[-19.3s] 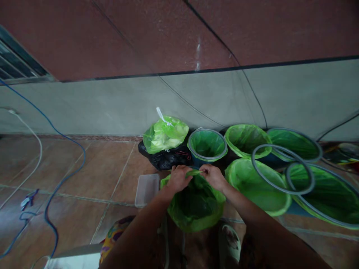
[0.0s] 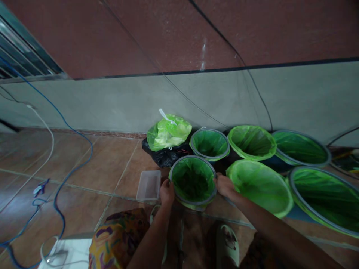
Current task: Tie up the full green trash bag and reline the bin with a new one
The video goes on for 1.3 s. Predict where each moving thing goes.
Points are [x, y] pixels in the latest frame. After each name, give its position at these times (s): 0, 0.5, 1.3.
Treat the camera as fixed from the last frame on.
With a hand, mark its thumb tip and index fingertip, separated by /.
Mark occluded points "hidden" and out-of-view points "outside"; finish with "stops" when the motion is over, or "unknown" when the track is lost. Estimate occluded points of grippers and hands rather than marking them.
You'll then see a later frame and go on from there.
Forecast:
empty green bin liner: [193, 182] [193, 182] [186, 184]
round blue bin: [193, 185] [192, 183] [186, 186]
grey plastic bin ring: [193, 179] [192, 179] [186, 184]
left hand: [172, 182]/[171, 179] [172, 183]/[170, 181] [164, 189]/[168, 191]
right hand: [214, 178]/[215, 178] [213, 181]/[211, 181] [205, 179]/[204, 182]

